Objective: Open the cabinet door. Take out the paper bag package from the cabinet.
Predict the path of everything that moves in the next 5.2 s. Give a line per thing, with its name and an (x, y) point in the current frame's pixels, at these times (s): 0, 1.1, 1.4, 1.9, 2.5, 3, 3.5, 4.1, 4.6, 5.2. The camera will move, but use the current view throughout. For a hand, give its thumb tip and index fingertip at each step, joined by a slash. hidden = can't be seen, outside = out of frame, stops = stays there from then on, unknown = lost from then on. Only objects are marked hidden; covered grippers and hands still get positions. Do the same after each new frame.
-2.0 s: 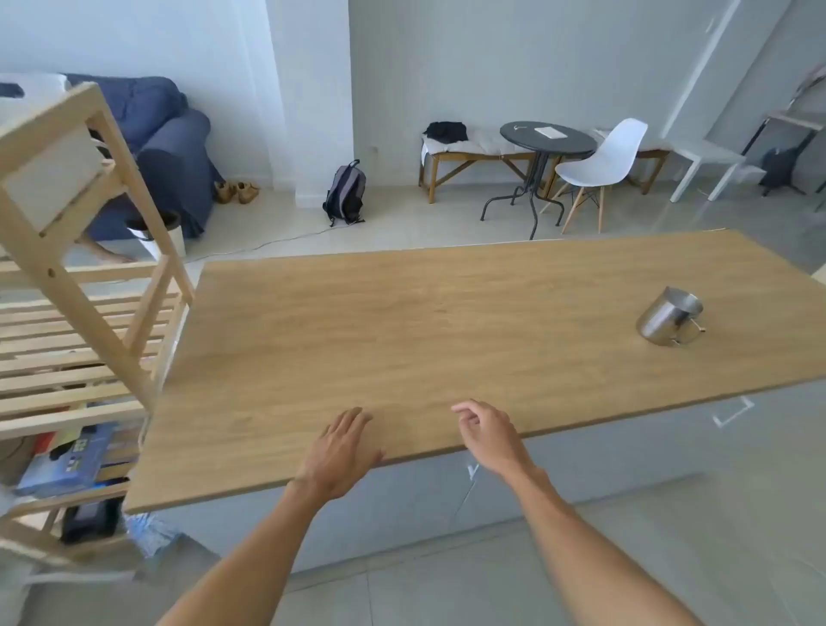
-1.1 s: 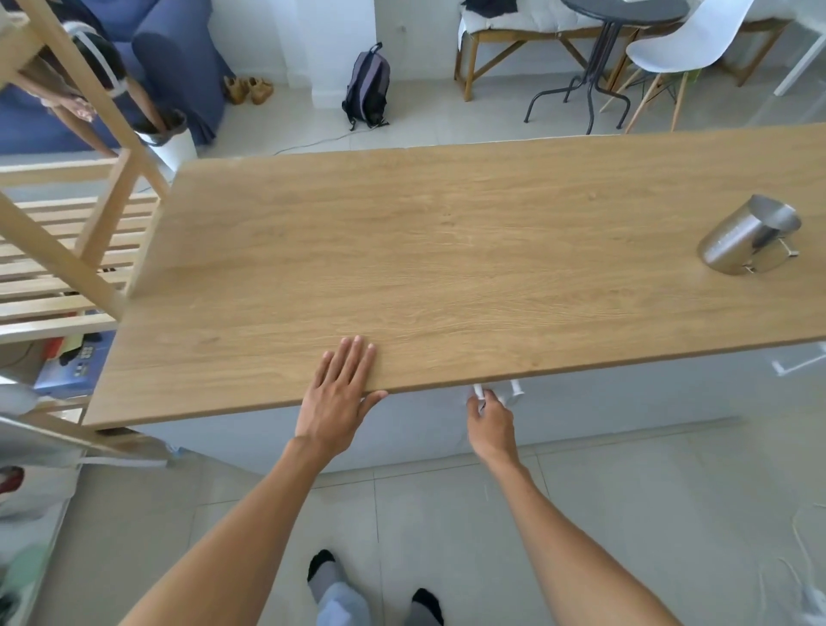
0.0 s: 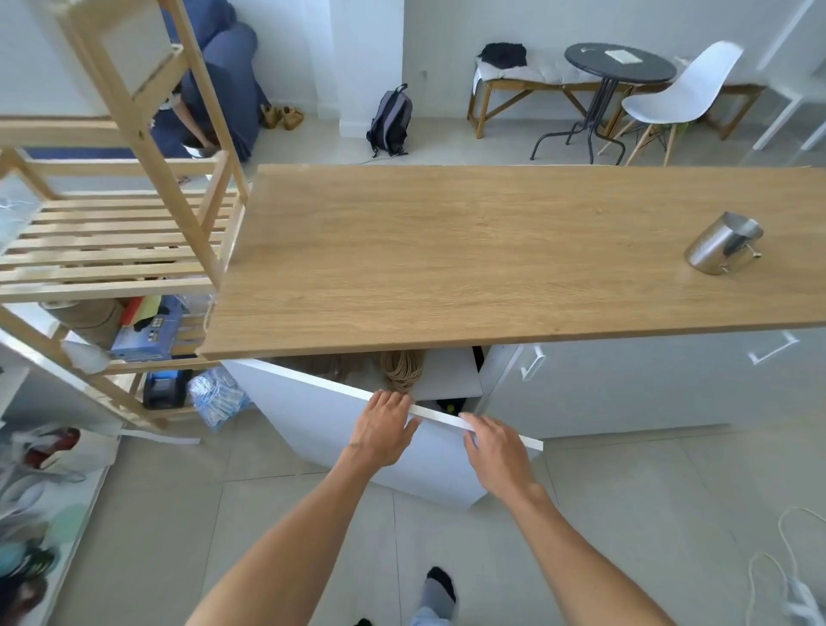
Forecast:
white cabinet door: (377, 441) (270, 567) (228, 576) (198, 542) (228, 459) stops
plastic package of large paper bags: (325, 367) (325, 367) (325, 367) (325, 367) (320, 351) (322, 369) (324, 430) (326, 475) (307, 496) (318, 339)
left hand: (419, 413)/(410, 398) (264, 458)/(233, 425) (245, 460)/(211, 430) (233, 449)/(208, 419) (287, 343)/(287, 349) (295, 370)/(288, 375) (304, 430)/(303, 441) (301, 479)/(288, 472) (268, 513)/(258, 495) (288, 337)/(284, 350)
right hand: (467, 433)/(463, 414) (267, 605)/(256, 554) (344, 487)/(343, 479) (360, 410)/(357, 404) (343, 344)/(354, 331) (344, 367)/(357, 353) (339, 415)/(372, 410) (338, 461)/(368, 448) (328, 489)/(355, 466) (343, 319)/(371, 325)

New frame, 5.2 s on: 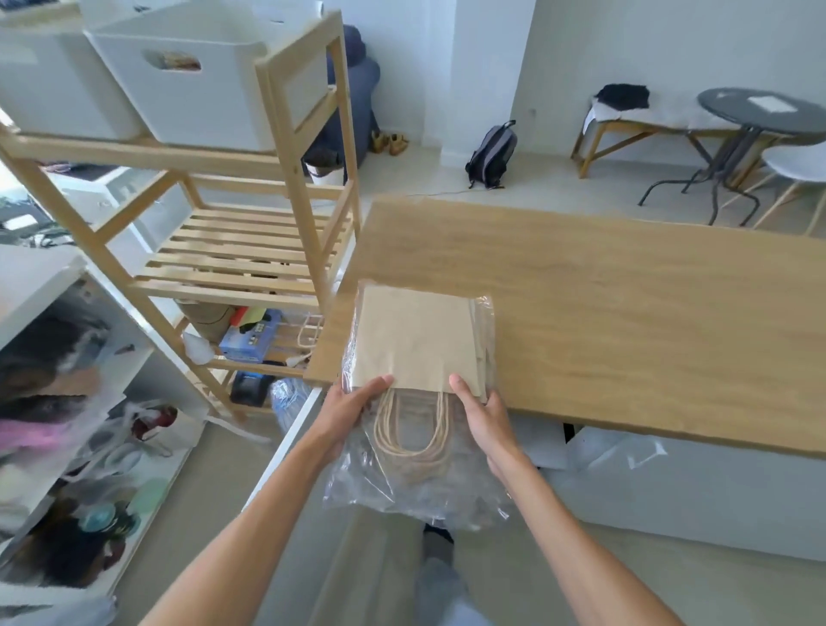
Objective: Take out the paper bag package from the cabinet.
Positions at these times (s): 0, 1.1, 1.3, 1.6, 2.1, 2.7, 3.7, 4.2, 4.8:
plastic package of large paper bags: (417, 385) (417, 300) (409, 292) stops
plastic package of small paper bags: (481, 400) (481, 400) (481, 400) (481, 400) (481, 400) (481, 400) (462, 476) (467, 544) (548, 482)
left hand: (396, 385)/(385, 393) (377, 308)/(359, 316) (361, 338)/(347, 345) (386, 409)/(383, 412) (420, 435)/(421, 436) (445, 375)/(446, 389) (451, 487)/(439, 468) (448, 568)/(430, 521) (532, 490)/(503, 446)
right hand: (452, 374)/(473, 381) (446, 293)/(474, 281) (454, 334)/(469, 324) (478, 406)/(473, 407) (511, 454)/(505, 456) (514, 375)/(510, 391) (482, 478)/(478, 475) (496, 555)/(486, 543) (590, 485)/(557, 477)

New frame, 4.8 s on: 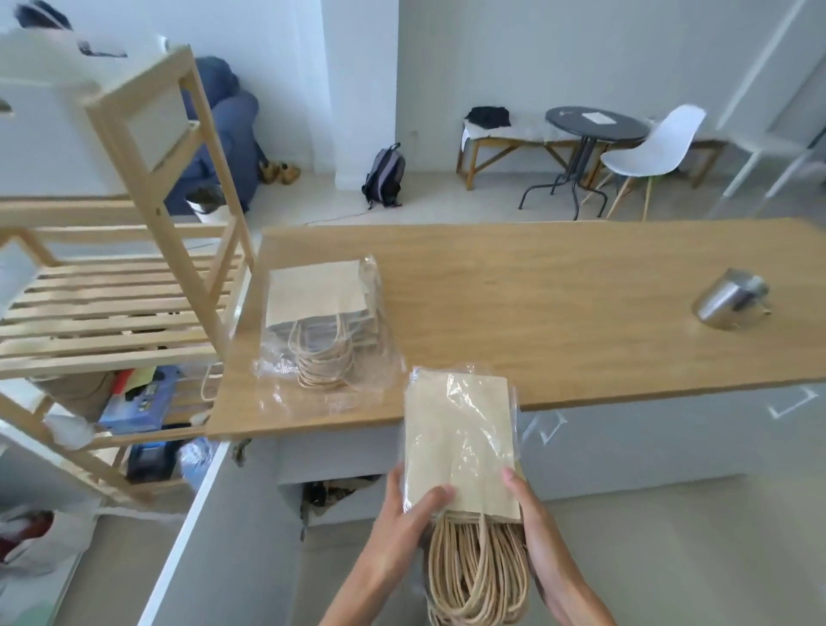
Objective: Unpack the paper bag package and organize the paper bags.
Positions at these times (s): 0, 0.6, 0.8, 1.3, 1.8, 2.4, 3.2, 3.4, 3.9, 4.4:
plastic package of small paper bags: (465, 478) (466, 267) (460, 247) (449, 236) (444, 235) (437, 224) (434, 227) (432, 226) (430, 224) (423, 213)
left hand: (453, 489)/(423, 454) (448, 300)/(430, 313) (439, 284)/(421, 295) (428, 253)/(413, 274) (425, 249)/(408, 272) (419, 243)/(418, 260) (412, 240)/(398, 262) (407, 243)/(401, 262) (410, 239)/(400, 263) (393, 243)/(405, 259)
right hand: (501, 470)/(477, 470) (472, 288)/(463, 299) (464, 268)/(454, 276) (462, 255)/(456, 239) (448, 247)/(451, 250) (426, 255)/(433, 267) (424, 252)/(458, 243) (420, 251)/(453, 258) (420, 245)/(441, 253) (429, 247)/(433, 256)

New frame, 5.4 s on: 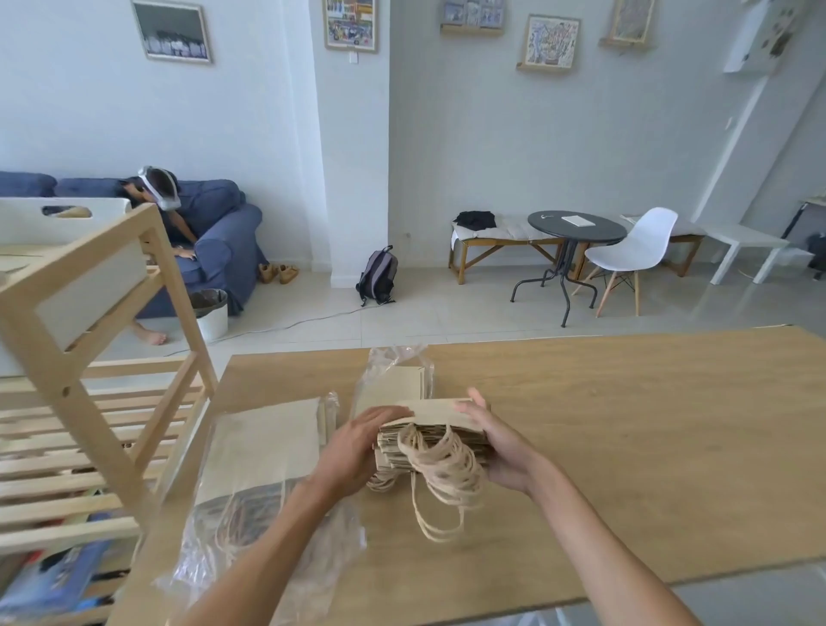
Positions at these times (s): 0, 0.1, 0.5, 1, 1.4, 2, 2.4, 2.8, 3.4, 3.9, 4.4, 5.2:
stack of small brown paper bags: (434, 436) (433, 441) (438, 490) (438, 497) (431, 490) (448, 490) (450, 482) (451, 475) (453, 471) (442, 471) (442, 476) (446, 480)
left hand: (403, 440)/(410, 412) (413, 450)/(411, 434) (430, 510)/(409, 464) (390, 465)/(390, 432) (380, 464)/(379, 456) (416, 444)/(410, 444) (428, 455)/(417, 454) (417, 456)/(388, 438) (422, 468)/(412, 466) (397, 455)/(391, 452) (390, 459)/(388, 456) (425, 464)/(412, 454)
right hand: (445, 403)/(455, 395) (478, 394)/(443, 427) (442, 509)/(458, 475) (431, 516)/(466, 439) (426, 519)/(447, 474) (450, 480)/(446, 474) (459, 471)/(454, 474) (473, 461)/(470, 465) (485, 452)/(483, 460) (485, 456)/(485, 459) (486, 461)/(482, 463) (453, 473)/(457, 466)

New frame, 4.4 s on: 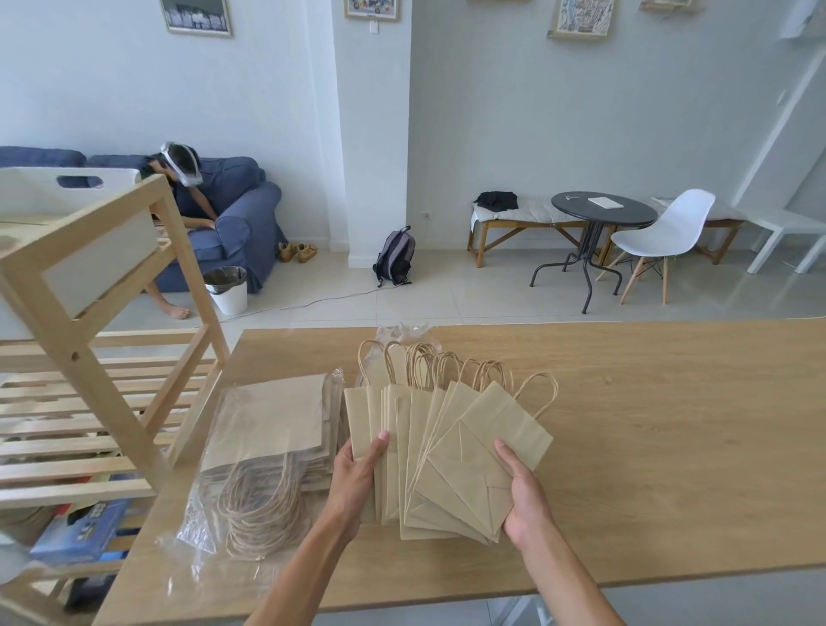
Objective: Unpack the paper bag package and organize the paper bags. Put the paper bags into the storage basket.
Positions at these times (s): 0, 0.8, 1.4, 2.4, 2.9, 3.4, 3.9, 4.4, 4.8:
stack of small brown paper bags: (441, 456) (444, 459) (434, 454) (437, 474) (399, 366) (224, 234) outside outside outside
left hand: (388, 436)/(388, 433) (422, 442)/(412, 432) (408, 466)/(399, 414) (403, 458)/(412, 457) (368, 320)/(370, 328) (158, 162)/(188, 176) outside outside outside
right hand: (488, 443)/(484, 445) (451, 453)/(458, 447) (431, 461)/(465, 424) (431, 478)/(453, 448) (404, 345)/(414, 326) (222, 205)/(228, 191) outside outside outside

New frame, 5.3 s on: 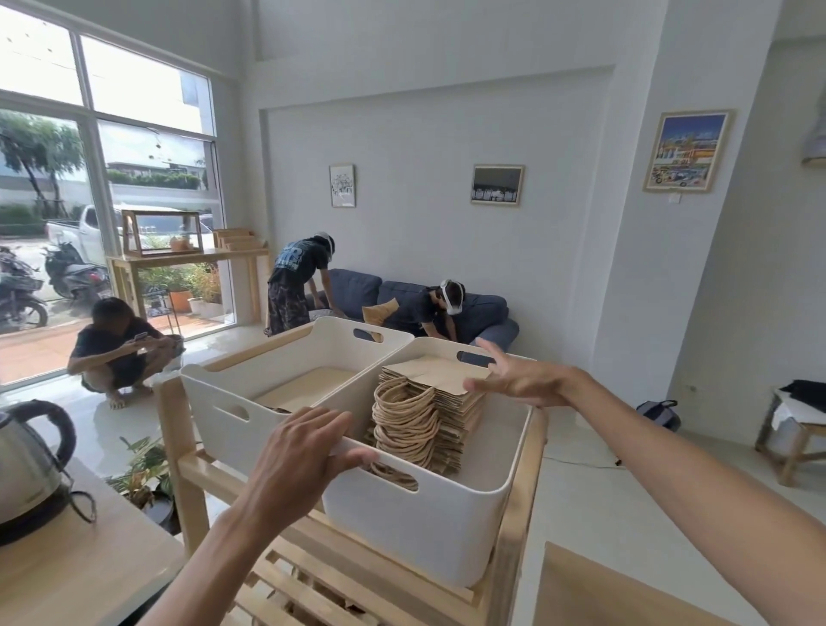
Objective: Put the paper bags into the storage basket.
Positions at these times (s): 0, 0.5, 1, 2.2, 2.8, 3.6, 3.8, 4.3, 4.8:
left hand: (376, 444)/(344, 447) (376, 442)/(341, 446) (372, 446)/(351, 443) outside outside outside outside outside outside
right hand: (457, 386)/(473, 338) (436, 364)/(442, 391) (490, 367)/(494, 347) outside outside outside outside outside outside

